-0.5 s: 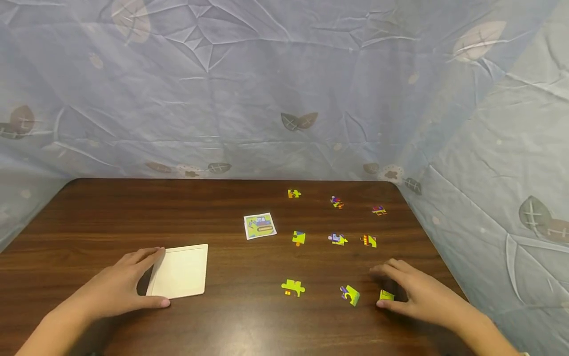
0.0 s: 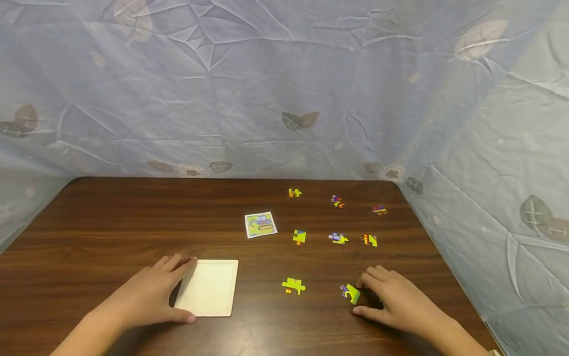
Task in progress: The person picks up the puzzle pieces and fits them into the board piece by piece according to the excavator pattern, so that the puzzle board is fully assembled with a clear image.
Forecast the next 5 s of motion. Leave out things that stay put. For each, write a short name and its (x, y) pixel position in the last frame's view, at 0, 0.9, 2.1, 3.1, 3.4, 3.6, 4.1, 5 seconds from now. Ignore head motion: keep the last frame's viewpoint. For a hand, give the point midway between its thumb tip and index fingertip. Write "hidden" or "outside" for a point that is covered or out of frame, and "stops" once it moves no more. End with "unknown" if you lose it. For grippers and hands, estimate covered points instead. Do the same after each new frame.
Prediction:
square wooden puzzle board: (208, 288) (217, 290) (247, 306) (253, 312) stops
green corner puzzle piece with excavator arm: (350, 293) (353, 283) (351, 284) (327, 261) (317, 266) (304, 271) (263, 288) (236, 294)
left hand: (198, 288) (208, 290) (233, 307) stops
right hand: (353, 300) (355, 283) (353, 285) (332, 263) (323, 267) (310, 272) (268, 287) (244, 295)

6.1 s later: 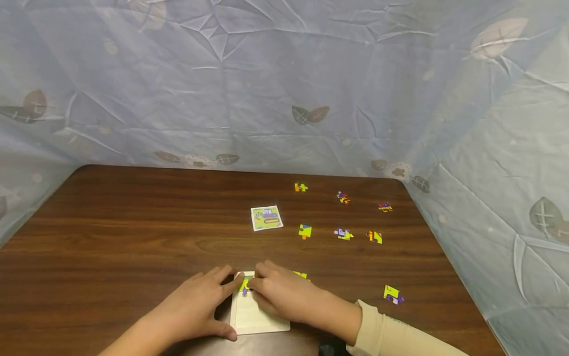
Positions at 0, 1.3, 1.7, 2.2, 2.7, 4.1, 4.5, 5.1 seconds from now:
green and purple puzzle piece with cab window: (343, 234) (343, 233) (348, 239) (346, 238) (345, 238) (355, 229) (346, 233) (307, 251)
right hand: (253, 290) (342, 234) (345, 238) (340, 241) (345, 241) (358, 231) (351, 237) (313, 253)

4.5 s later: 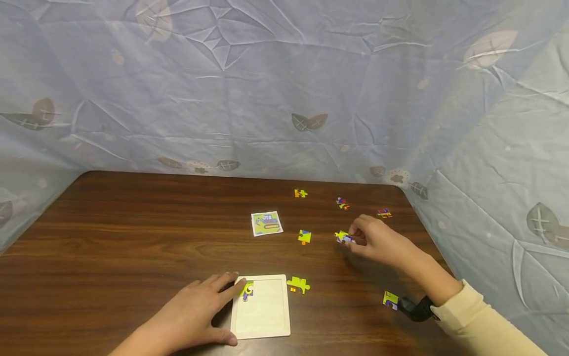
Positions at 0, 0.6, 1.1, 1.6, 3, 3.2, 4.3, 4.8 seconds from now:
green and purple puzzle piece with cab window: (344, 237) (305, 255) (277, 271) (264, 286) (257, 287) (256, 287) (256, 287) (261, 287)
right hand: (350, 241) (312, 257) (286, 272) (272, 286) (259, 289) (259, 290) (259, 291) (304, 266)

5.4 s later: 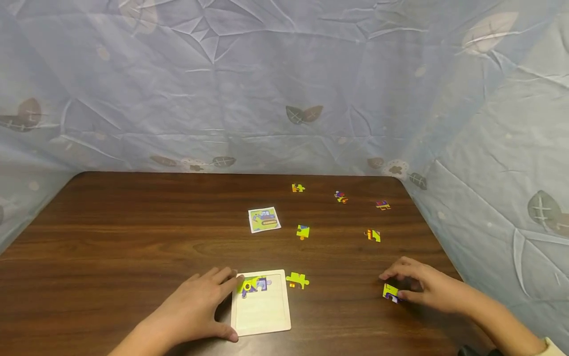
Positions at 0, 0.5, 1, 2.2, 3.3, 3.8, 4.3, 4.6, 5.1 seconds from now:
green corner puzzle piece with purple cab edge: (390, 293) (391, 293) (394, 293) (396, 286) (406, 268) (406, 271) (375, 279) (352, 274) (316, 275)
right hand: (384, 286) (387, 291) (392, 293) (396, 291) (406, 275) (407, 277) (375, 282) (354, 280) (320, 279)

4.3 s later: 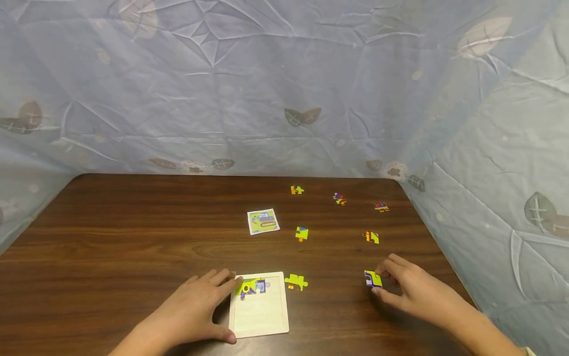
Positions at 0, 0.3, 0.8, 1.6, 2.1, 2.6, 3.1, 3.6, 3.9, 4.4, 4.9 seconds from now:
green corner puzzle piece with purple cab edge: (373, 280) (351, 275) (315, 276) (278, 283) (272, 284) (270, 284) (268, 284) (267, 284) (267, 283) (271, 284) (272, 283)
right hand: (373, 284) (352, 281) (318, 280) (281, 286) (275, 287) (273, 288) (269, 288) (269, 290) (268, 290) (271, 289) (307, 277)

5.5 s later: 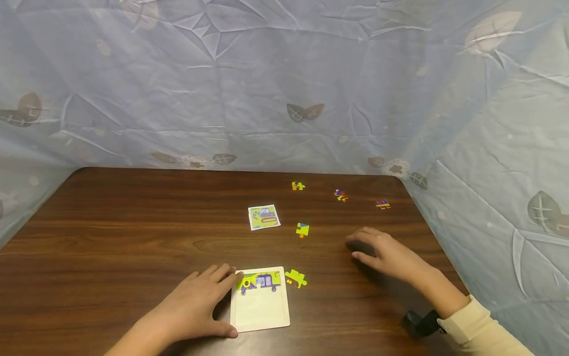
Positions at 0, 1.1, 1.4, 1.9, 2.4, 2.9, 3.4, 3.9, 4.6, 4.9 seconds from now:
green puzzle piece with orange and red track: hidden (372, 235) (371, 236) (371, 237) (371, 236) (375, 233) (378, 227) (364, 236) (325, 257) (310, 263)
right hand: (348, 247) (374, 238) (373, 240) (372, 238) (373, 240) (376, 237) (380, 232) (367, 241) (330, 259) (316, 266)

